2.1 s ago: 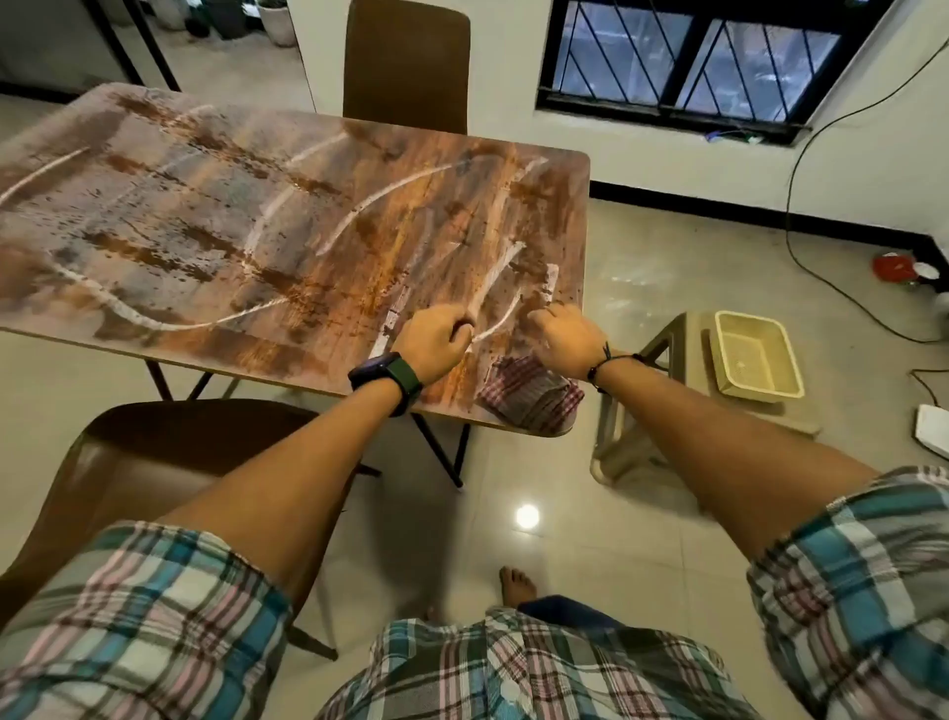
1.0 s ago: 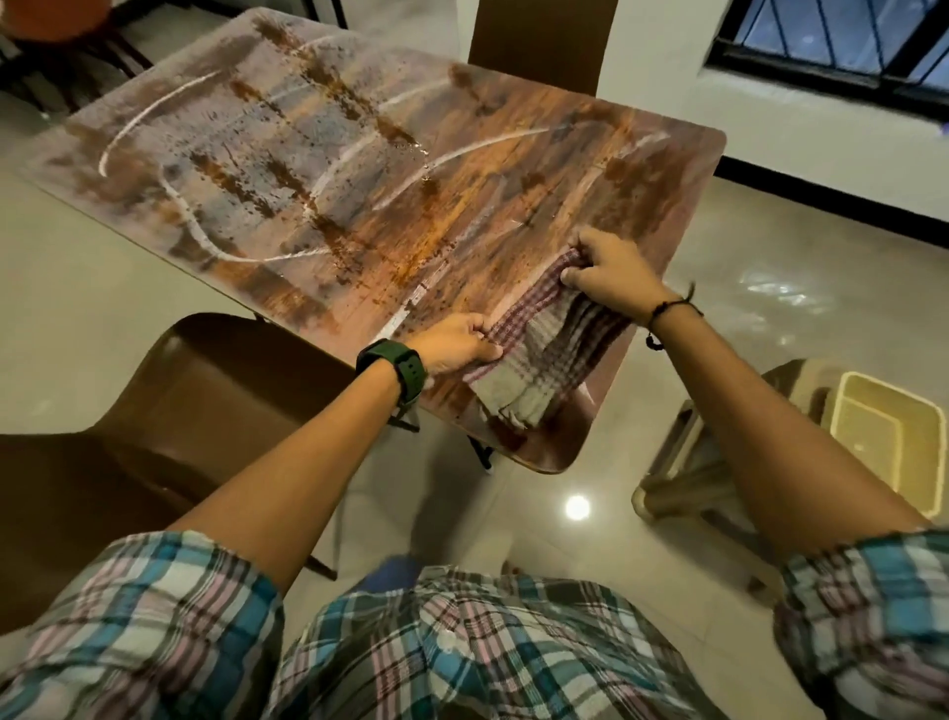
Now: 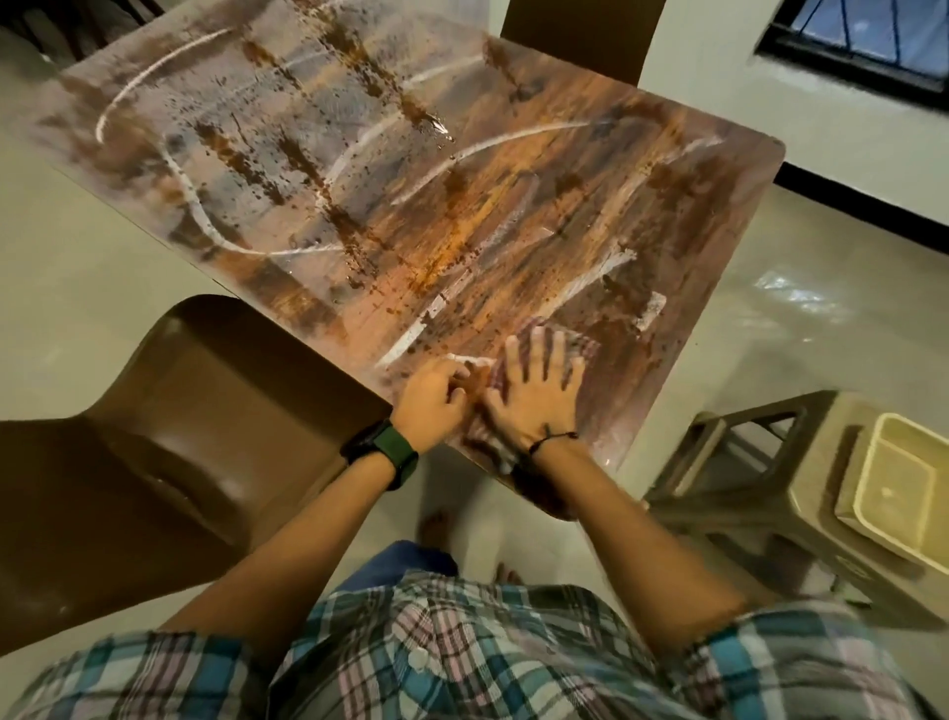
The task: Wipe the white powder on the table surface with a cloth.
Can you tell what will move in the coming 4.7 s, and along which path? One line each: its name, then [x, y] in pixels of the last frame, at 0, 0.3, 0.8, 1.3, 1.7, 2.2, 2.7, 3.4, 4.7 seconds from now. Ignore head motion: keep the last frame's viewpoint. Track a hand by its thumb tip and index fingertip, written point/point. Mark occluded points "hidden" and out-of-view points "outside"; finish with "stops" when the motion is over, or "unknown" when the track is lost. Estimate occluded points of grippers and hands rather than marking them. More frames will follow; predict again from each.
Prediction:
red checkered cloth: [534, 389] [575, 377] [520, 374] [474, 374] [411, 376] [440, 381] [481, 426] [572, 375] [615, 348]
left hand: [456, 386]/[464, 374] [439, 370]/[453, 357] [396, 347]/[413, 329] [368, 338]/[386, 316] [371, 330]/[388, 311] [355, 332]/[371, 314] [335, 344]/[352, 327] [520, 389]/[513, 362] [561, 351]/[545, 333]
right hand: [487, 387]/[514, 336] [538, 363]/[561, 321] [496, 363]/[502, 317] [451, 368]/[457, 321] [367, 381]/[385, 333] [395, 372]/[410, 327] [448, 444]/[434, 406] [552, 377]/[534, 336] [573, 385]/[578, 329]

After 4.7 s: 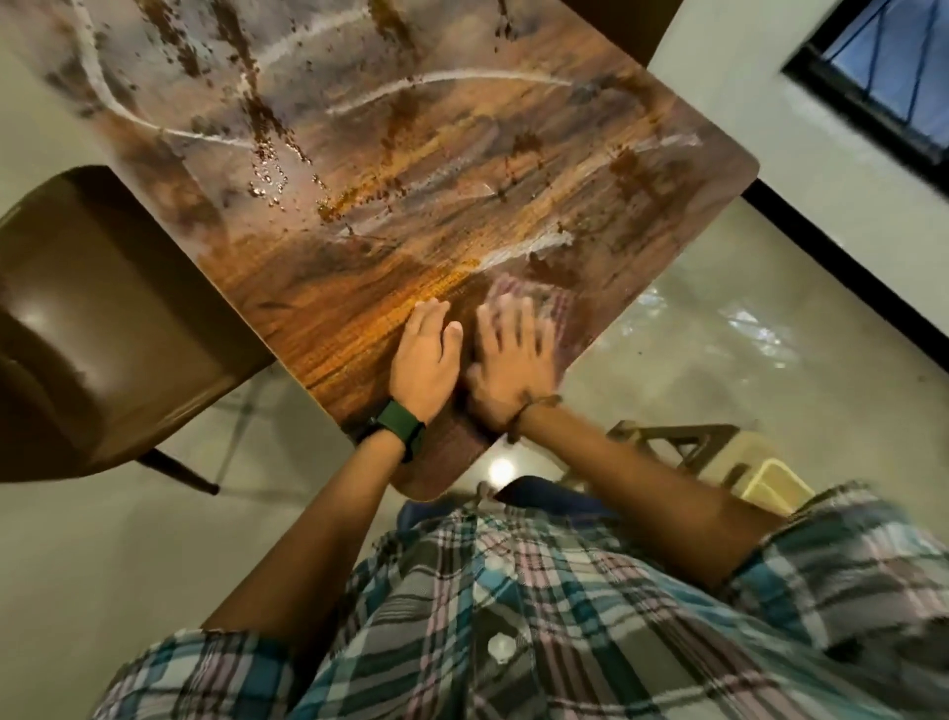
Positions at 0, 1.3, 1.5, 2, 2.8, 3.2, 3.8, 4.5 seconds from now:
red checkered cloth: [520, 334] [454, 277] [447, 234] [385, 256] [268, 237] [258, 263] [387, 193] [490, 186]
left hand: [451, 322]/[444, 299] [403, 319]/[361, 304] [408, 310]/[353, 282] [376, 318]/[274, 291] [374, 321]/[274, 294] [376, 321]/[277, 295] [380, 317]/[279, 294] [447, 236]/[414, 219]
right hand: [465, 363]/[486, 305] [448, 296]/[402, 272] [431, 263]/[388, 232] [394, 288]/[338, 276] [264, 268]/[201, 253] [262, 287]/[202, 283] [376, 212]/[334, 182] [465, 208]/[439, 168]

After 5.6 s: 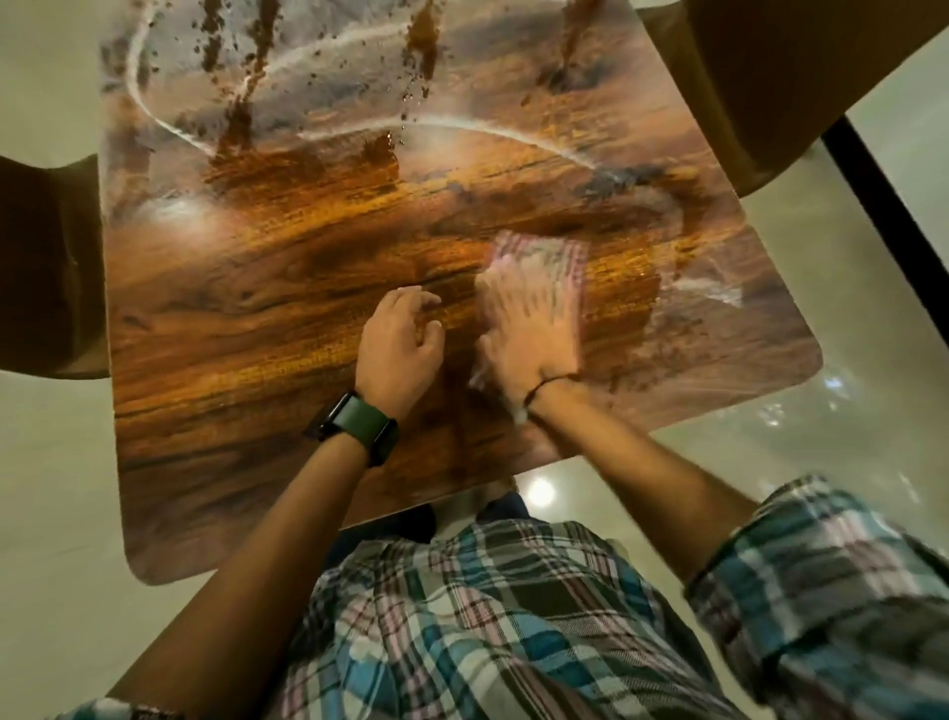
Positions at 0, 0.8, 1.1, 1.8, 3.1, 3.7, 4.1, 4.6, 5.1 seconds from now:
red checkered cloth: [531, 319] [531, 381] [646, 370] [638, 348] [695, 197] [675, 159] [636, 197] [578, 187] [488, 215]
left hand: [434, 313]/[437, 291] [488, 301]/[495, 281] [534, 313]/[543, 296] [652, 271]/[650, 260] [692, 266]/[681, 243] [616, 251]/[605, 227] [577, 219]/[563, 195] [508, 182]/[500, 160] [453, 148]/[446, 131]
right hand: [484, 331]/[490, 268] [499, 392]/[500, 337] [608, 351]/[654, 310] [593, 363]/[581, 318] [658, 206]/[637, 170] [638, 160]/[629, 118] [603, 194]/[581, 155] [551, 185]/[531, 146] [458, 231]/[432, 187]

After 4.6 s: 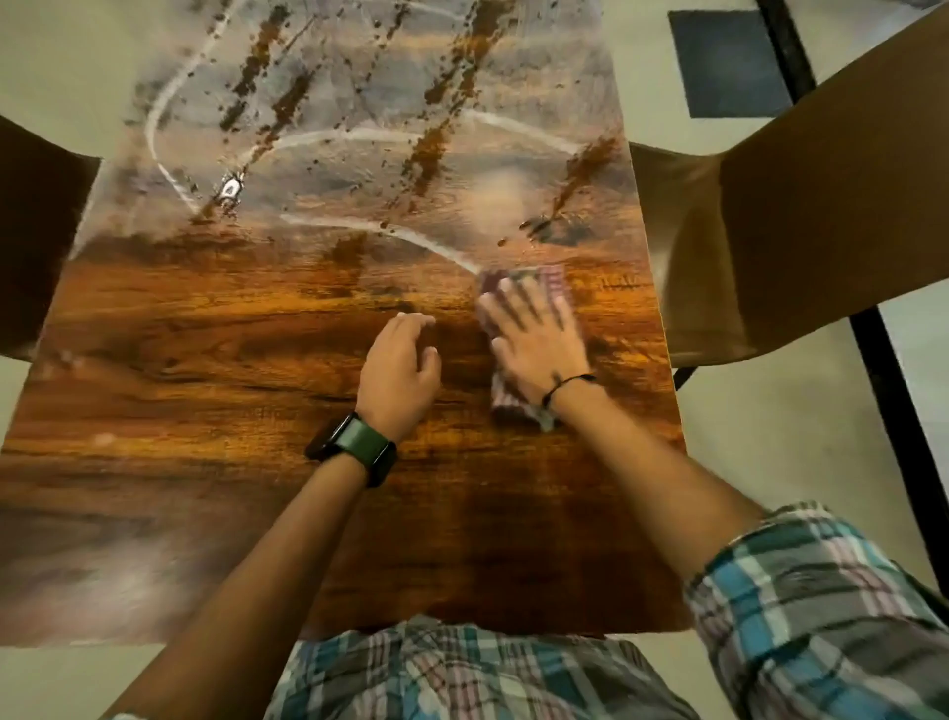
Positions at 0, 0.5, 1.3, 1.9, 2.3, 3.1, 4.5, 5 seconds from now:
red checkered cloth: [526, 341] [431, 344] [560, 282] [381, 294] [387, 274] [163, 273] [108, 293] [79, 378]
left hand: [431, 343]/[434, 315] [396, 288]/[399, 266] [360, 304]/[359, 277] [288, 320]/[273, 292] [225, 301]/[206, 270] [81, 283]/[63, 262] outside outside
right hand: [499, 334]/[491, 290] [397, 352]/[384, 303] [531, 273]/[531, 230] [356, 297]/[332, 264] [343, 275]/[339, 232] [124, 278]/[105, 239] [63, 313]/[42, 278] [35, 406]/[8, 368]

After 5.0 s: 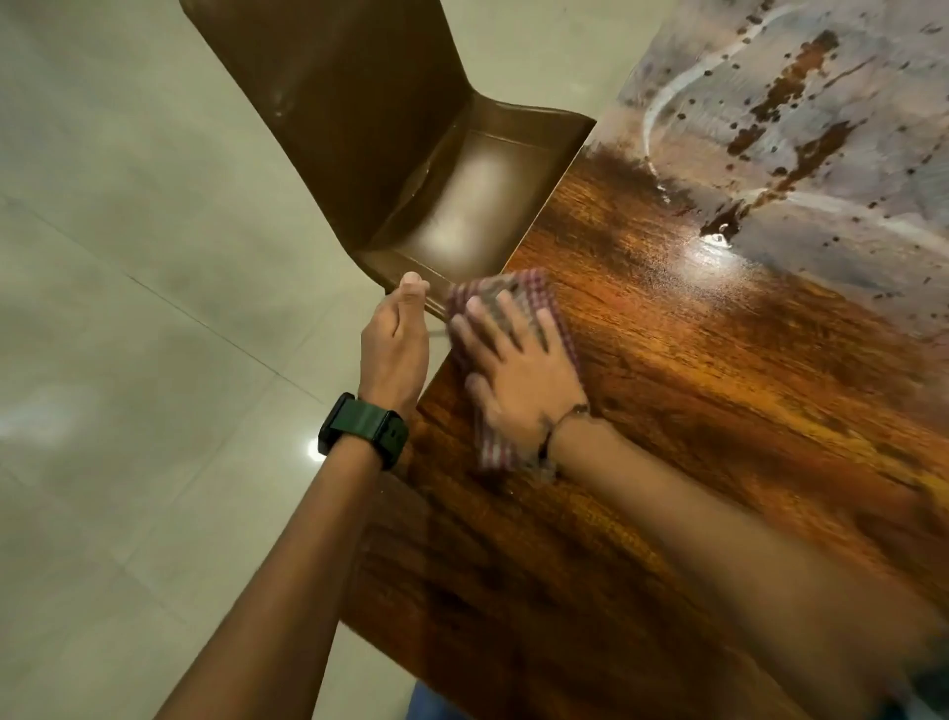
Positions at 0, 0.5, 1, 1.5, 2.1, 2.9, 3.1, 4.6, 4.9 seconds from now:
red checkered cloth: [512, 370] [482, 463] [687, 527] outside outside outside outside [584, 461] [673, 512]
left hand: [409, 276]/[436, 283] [351, 412]/[395, 411] [392, 586]/[439, 571] [612, 632]/[612, 605] outside outside outside [509, 376]/[527, 355] [518, 348]/[539, 331]
right hand: [464, 379]/[452, 323] [421, 478]/[413, 413] [629, 525]/[632, 455] outside/[712, 632] outside outside outside [576, 445]/[593, 389] [630, 460]/[689, 422]

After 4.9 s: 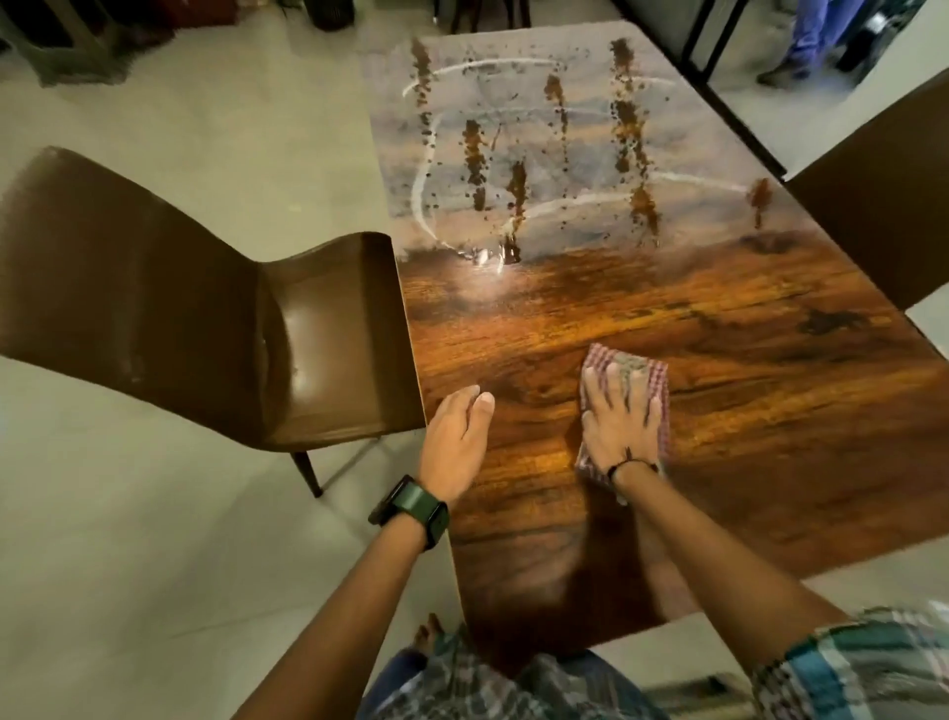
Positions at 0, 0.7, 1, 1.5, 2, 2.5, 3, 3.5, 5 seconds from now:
red checkered cloth: [621, 416] [481, 352] [478, 328] [424, 272] [432, 269] [421, 243] [423, 222] [449, 234] [557, 244]
left hand: [486, 391]/[482, 376] [421, 306]/[434, 312] [404, 278]/[418, 280] [393, 228]/[406, 240] [384, 199]/[396, 210] [381, 190]/[390, 194] [394, 178]/[402, 181] [427, 176]/[434, 177] [548, 187]/[554, 184]
right hand: [579, 409]/[587, 363] [451, 363]/[446, 319] [462, 327]/[454, 285] [393, 281]/[391, 253] [394, 274]/[400, 249] [389, 253]/[400, 226] [394, 226]/[404, 197] [406, 235]/[416, 214] [523, 238]/[532, 217]

